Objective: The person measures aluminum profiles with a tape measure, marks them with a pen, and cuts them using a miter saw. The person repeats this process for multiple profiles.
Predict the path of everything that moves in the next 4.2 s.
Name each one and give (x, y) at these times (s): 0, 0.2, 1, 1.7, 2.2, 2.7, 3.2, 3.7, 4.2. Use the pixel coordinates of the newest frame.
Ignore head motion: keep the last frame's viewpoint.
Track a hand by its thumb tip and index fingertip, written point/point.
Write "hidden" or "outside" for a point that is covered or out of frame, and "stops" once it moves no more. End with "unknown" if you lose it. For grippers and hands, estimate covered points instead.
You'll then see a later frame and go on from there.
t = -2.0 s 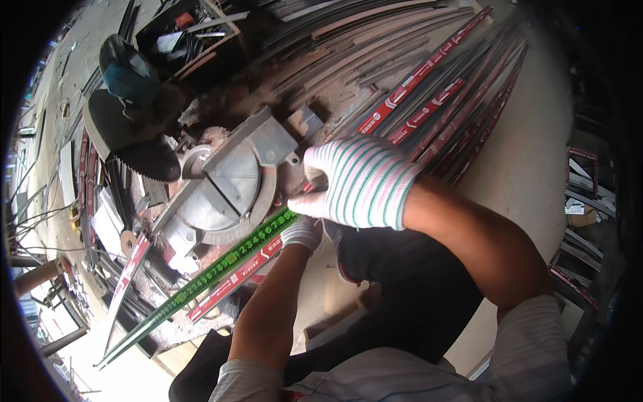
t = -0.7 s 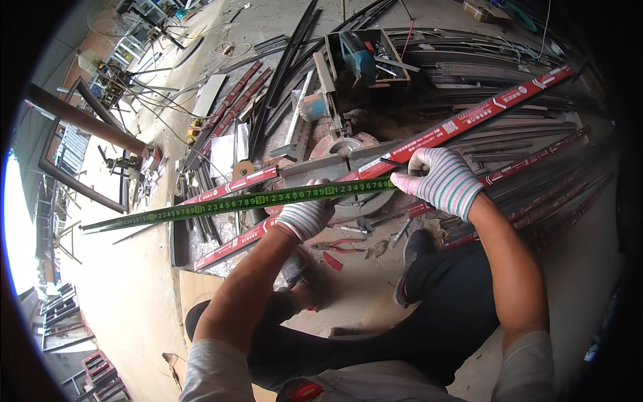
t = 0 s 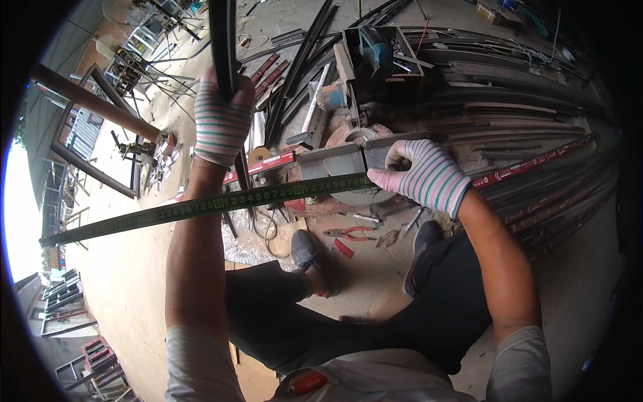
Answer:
aluminum profile with red film: (225, 65) (196, 55) (220, 76) (230, 81) (227, 83) (230, 82) (225, 93) (319, 108) (339, 183)
tape measure with green blade: (229, 202) (227, 195) (234, 182) (231, 176) (232, 181) (235, 175) (228, 185) (245, 232) (282, 249)
left hand: (248, 79)/(241, 73) (222, 47)/(219, 47) (201, 24)/(202, 29) (209, 20)/(212, 23) (202, 22)/(206, 29) (205, 23)/(207, 28) (208, 22)/(208, 21) (301, 131)/(298, 107) (305, 195)/(303, 183)
right hand: (374, 175)/(398, 177) (376, 172)/(399, 174) (376, 165)/(396, 167) (384, 164)/(401, 166) (382, 164)/(400, 166) (388, 162)/(405, 165) (387, 165)/(405, 166) (393, 189)/(412, 186) (404, 204)/(422, 201)

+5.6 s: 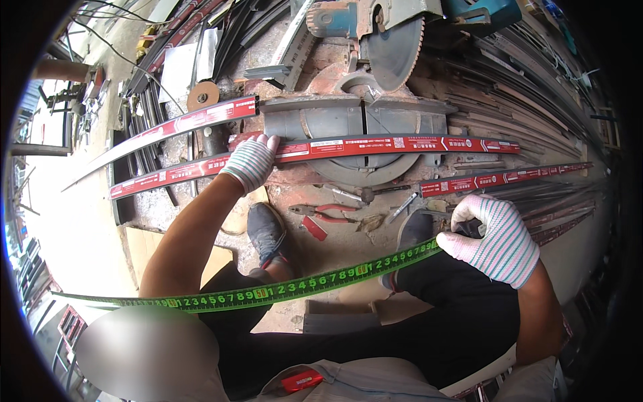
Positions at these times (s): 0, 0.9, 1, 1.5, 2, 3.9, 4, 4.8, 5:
aluminum profile with red film: (313, 149) (315, 151) (315, 150) (299, 152) (234, 170) (273, 154) stops
tape measure with green blade: (266, 293) (269, 283) (268, 281) (249, 247) (249, 164) (234, 170) stops
left hand: (268, 160)/(272, 140) (268, 157)/(275, 130) (268, 157)/(274, 131) (268, 194)/(277, 161) (264, 234)/(261, 223) (225, 180)/(222, 157) (225, 180)/(220, 157) (221, 177)/(218, 152) (216, 172)/(217, 152)
right hand: (442, 239)/(460, 231) (442, 236)/(458, 231) (442, 236)/(459, 231) (449, 220)/(463, 218) (407, 151)/(422, 153) (320, 151)/(343, 144) stops

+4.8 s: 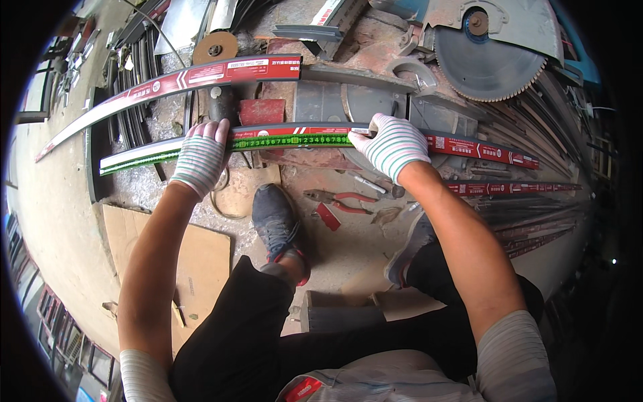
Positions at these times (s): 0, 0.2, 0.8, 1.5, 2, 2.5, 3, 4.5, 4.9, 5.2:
aluminum profile with red film: (299, 130) (297, 129) (298, 127) (299, 126) (299, 126) (288, 123) (279, 127) (304, 124) stops
tape measure with green blade: (246, 143) (245, 141) (246, 139) (246, 138) (247, 137) (246, 133) (243, 136) (249, 135) (248, 132) (258, 131)
left hand: (226, 150)/(226, 119) (220, 144)/(225, 119) (220, 143)/(226, 114) (219, 141)/(226, 112) (220, 141)/(227, 112) (236, 143)/(234, 112) (240, 149)/(233, 114) (225, 142)/(226, 108) (226, 138)/(225, 105) (224, 137)/(225, 104)
right hand: (355, 136)/(378, 132) (356, 136)/(379, 132) (356, 135)/(377, 134) (354, 134)/(377, 135) (355, 134)/(378, 135) (360, 135)/(384, 134) (361, 137)/(384, 135) (354, 137)/(375, 136) (353, 134)/(376, 135) (368, 137)/(390, 137)

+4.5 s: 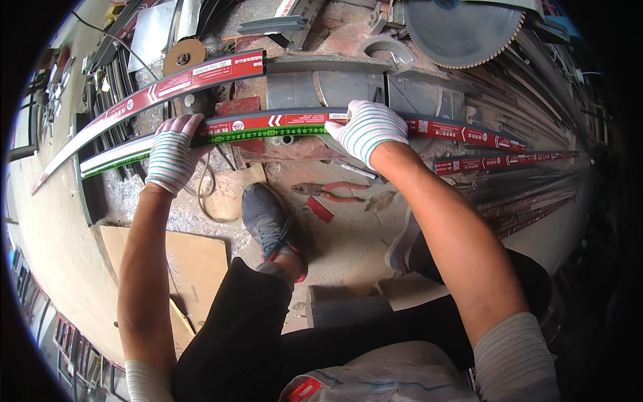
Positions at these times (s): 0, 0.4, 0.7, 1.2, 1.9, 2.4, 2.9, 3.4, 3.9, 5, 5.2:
aluminum profile with red film: (281, 119) (279, 115) (281, 115) (283, 115) (288, 112) (290, 111) (299, 113) (292, 112) (259, 114) (265, 111) (265, 110)
tape measure with green blade: (226, 138) (225, 134) (234, 132) (241, 132) (236, 133) (241, 131) (251, 130) (243, 130) (221, 133) (226, 130) (226, 128)
left hand: (205, 148)/(201, 114) (205, 144)/(200, 111) (203, 142)/(200, 110) (202, 145)/(198, 107) (304, 160)/(319, 126) (329, 158)/(333, 121) (330, 157)/(333, 115) (334, 156)/(337, 116) (304, 120)/(309, 95) (312, 115)/(306, 102) (313, 114)/(306, 104)
right hand: (332, 124)/(356, 121) (332, 122)/(357, 120) (348, 123)/(373, 120) (354, 122)/(377, 119) (351, 116)/(374, 119) (351, 115)/(377, 117) (351, 116)/(373, 119) (354, 118)/(379, 119) (361, 119)/(384, 116) stops

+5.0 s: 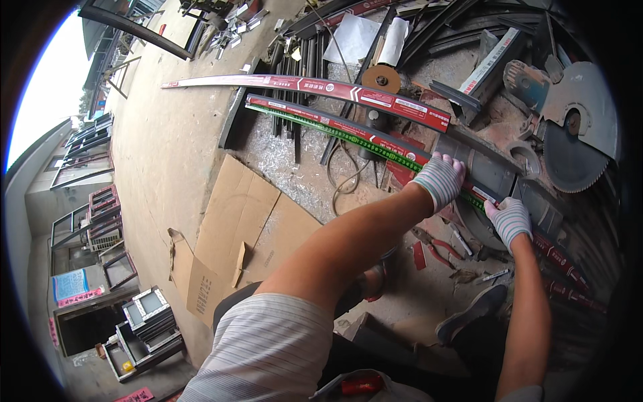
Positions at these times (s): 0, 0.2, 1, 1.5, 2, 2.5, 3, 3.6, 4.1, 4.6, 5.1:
aluminum profile with red film: (424, 158) (424, 157) (432, 170) (435, 175) (435, 174) (440, 176) (438, 175) (440, 175) (441, 177) (446, 178) (450, 180)
tape measure with green blade: (388, 154) (388, 152) (389, 160) (397, 162) (398, 161) (402, 165) (400, 163) (404, 164) (406, 165) (414, 168) (416, 170)
left hand: (455, 180)/(455, 168) (455, 180)/(454, 170) (441, 180)/(448, 166) (439, 181)/(447, 171) (437, 186)/(450, 169) (453, 211)/(470, 184) stops
right hand: (487, 205)/(499, 212) (487, 203)/(500, 210) (487, 198)/(501, 204) (488, 196)/(502, 201) (487, 198)/(501, 203) (485, 199)/(501, 202) (484, 199)/(501, 202) (485, 196)/(501, 202) (483, 195)/(499, 201) (533, 215)/(531, 222) (487, 269)/(488, 279)

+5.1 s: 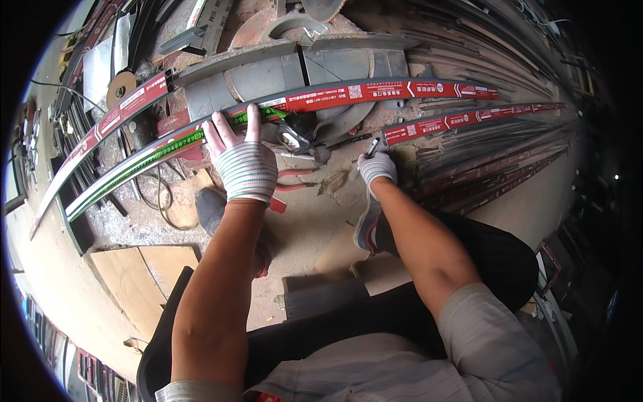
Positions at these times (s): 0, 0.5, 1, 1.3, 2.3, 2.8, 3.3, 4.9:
aluminum profile with red film: (229, 117) (243, 114) (229, 115) (220, 122) (209, 126) stops
tape measure with green blade: (186, 141) (186, 139) (174, 141) stops
white marker pen: (373, 148) (356, 159) (306, 118) (292, 117) (259, 82) (260, 84) (259, 85) (277, 75)
left hand: (255, 145)/(252, 104) (244, 138)/(245, 103) (257, 126)/(244, 104) (267, 141)/(255, 107) stops
right hand: (361, 154)/(371, 161) (341, 155)/(340, 163) (307, 117)/(308, 123) (291, 118)/(293, 116) (256, 97)/(259, 87) (256, 99)/(258, 90) (255, 101)/(258, 91) (277, 81)/(279, 76)

